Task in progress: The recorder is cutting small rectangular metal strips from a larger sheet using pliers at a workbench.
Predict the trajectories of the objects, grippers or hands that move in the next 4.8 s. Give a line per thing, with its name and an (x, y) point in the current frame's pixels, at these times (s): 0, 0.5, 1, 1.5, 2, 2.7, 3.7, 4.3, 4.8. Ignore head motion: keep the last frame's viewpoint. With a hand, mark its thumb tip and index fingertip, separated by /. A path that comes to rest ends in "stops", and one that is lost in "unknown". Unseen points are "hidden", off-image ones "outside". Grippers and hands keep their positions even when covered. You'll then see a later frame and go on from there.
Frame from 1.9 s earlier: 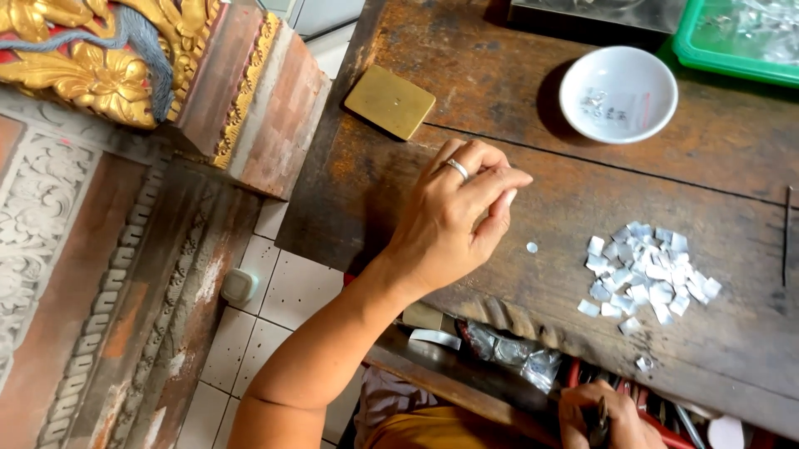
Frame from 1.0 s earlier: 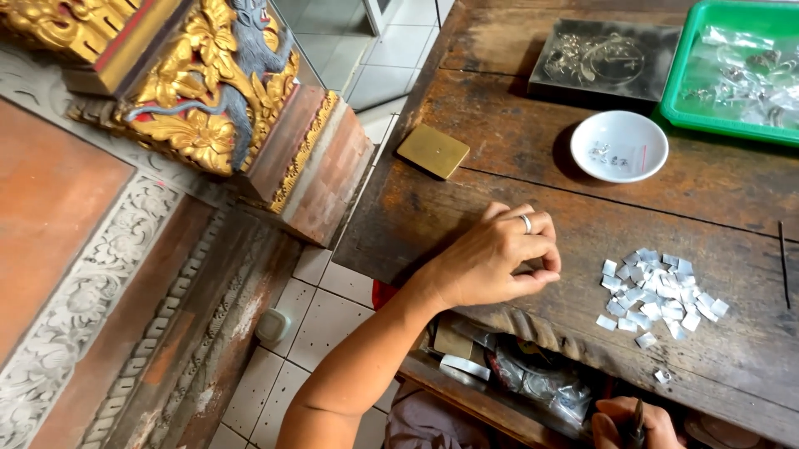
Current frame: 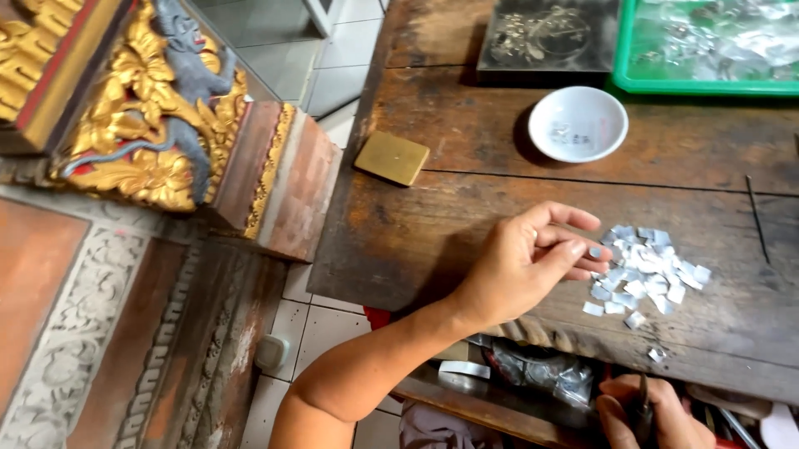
black-handled metal snips: (643, 407) (630, 411) (623, 412) (708, 433) (680, 404) (675, 410) (676, 403) (668, 406) (668, 406)
small round silver disc: (594, 252) (598, 254) hidden hidden hidden hidden (662, 365) stops
left hand: (585, 247)/(596, 231) (582, 258)/(580, 229) (591, 269)/(600, 258) (587, 263)/(597, 245) (618, 303)/(630, 286) (632, 337)/(635, 316) (650, 371)/(653, 343) (648, 373)/(650, 339) (647, 370)/(648, 338)
right hand: (603, 395)/(618, 383) (596, 403)/(605, 386) (592, 407)/(602, 387) (668, 411)/(677, 381) (656, 411)/(679, 363) (651, 409)/(672, 379) (661, 407)/(683, 369) (659, 416)/(671, 370) (659, 420)/(667, 367)

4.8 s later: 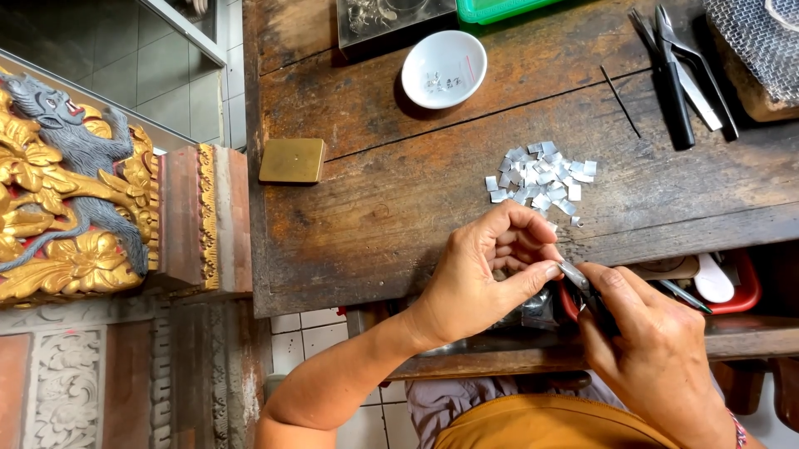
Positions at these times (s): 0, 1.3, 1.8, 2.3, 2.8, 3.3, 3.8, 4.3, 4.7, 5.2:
black-handled metal snips: (589, 294) (590, 299) (588, 300) (588, 302) (591, 301) (594, 302) (604, 300) stops
small round silver disc: (558, 263) (558, 269) (554, 269) (556, 270) (558, 268) (559, 268) (541, 241) (535, 231) (530, 223) hidden
left hand: (556, 270)/(548, 242) (553, 273)/(544, 241) (550, 274)/(543, 241) (551, 274)/(542, 241) (552, 272)/(541, 238) (553, 271)/(543, 239) (534, 246)/(519, 219) (520, 231)/(510, 207) (523, 233)/(525, 211) (425, 189)/(431, 177)
right hand: (588, 310)/(577, 262) (585, 320)/(582, 272) (583, 318)/(576, 271) (582, 325)/(576, 275) (587, 326)/(581, 274) (587, 327)/(583, 277) (597, 320)/(596, 275) (595, 321)/(590, 281) stops

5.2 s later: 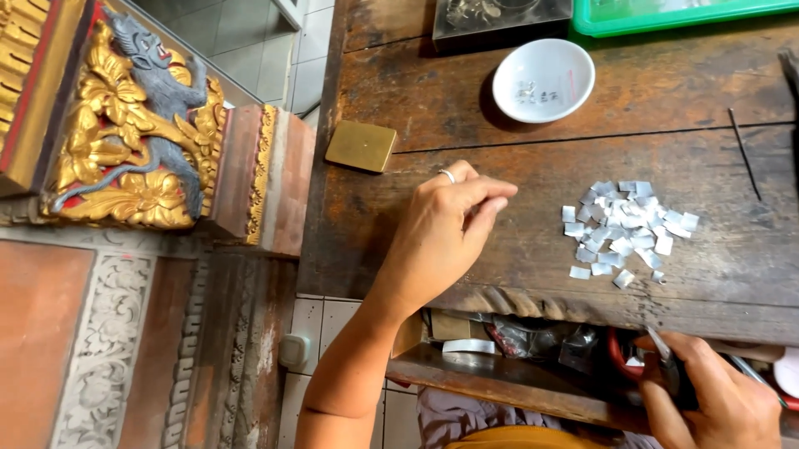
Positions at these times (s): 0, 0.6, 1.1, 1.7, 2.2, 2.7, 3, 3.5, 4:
black-handled metal snips: (670, 364) (654, 367) (654, 374) (663, 379) (659, 373) (660, 371) (657, 372) (661, 369) (665, 367)
left hand: (504, 204)/(514, 192) (588, 279)/(588, 228) (614, 270)/(629, 233) (655, 290)/(677, 271) (645, 287)/(651, 277) (618, 250)/(624, 233) (603, 236)/(604, 221) (625, 253)/(631, 242) (616, 272)/(617, 261)
right hand: (655, 374)/(656, 334) (641, 379)/(647, 332) (646, 392)/(647, 346) (652, 392)/(657, 357) (648, 391)/(652, 347) (647, 387)/(652, 346) (642, 386)/(648, 346) (648, 384)/(656, 340) (649, 376)/(654, 339)

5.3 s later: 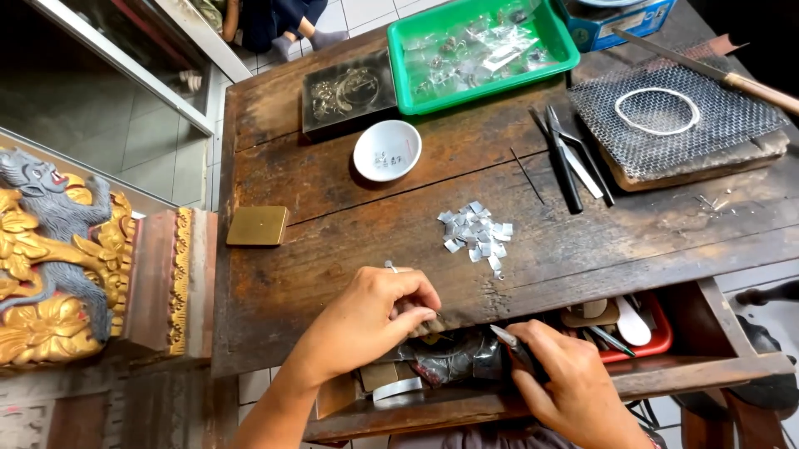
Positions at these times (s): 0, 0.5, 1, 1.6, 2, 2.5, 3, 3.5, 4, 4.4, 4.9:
black-handled metal snips: (521, 353) (523, 363) (537, 357) (531, 346) (510, 351) (510, 349) (500, 331) (499, 337) (503, 352) stops
small square silver piece: hidden hidden hidden hidden hidden hidden (472, 301) (471, 307) (477, 325) stops
left hand: (431, 311)/(431, 305) (428, 303)/(418, 302) (485, 309)/(477, 304) (467, 292)/(471, 272) (471, 310)/(473, 284) (473, 321)/(473, 290) (466, 316)/(463, 306) (466, 315)/(462, 319) (469, 333)/(460, 337) (470, 331)/(462, 333) (472, 329)/(466, 330)
right hand: (519, 370)/(511, 332) (523, 382)/(511, 343) (532, 365)/(523, 338) (508, 373)/(504, 340) (489, 373)/(481, 340) (488, 372)/(482, 329) (478, 354)/(474, 303) (478, 363)/(475, 306) (480, 376)/(473, 319) (482, 378)/(472, 335) (480, 380)/(472, 353)

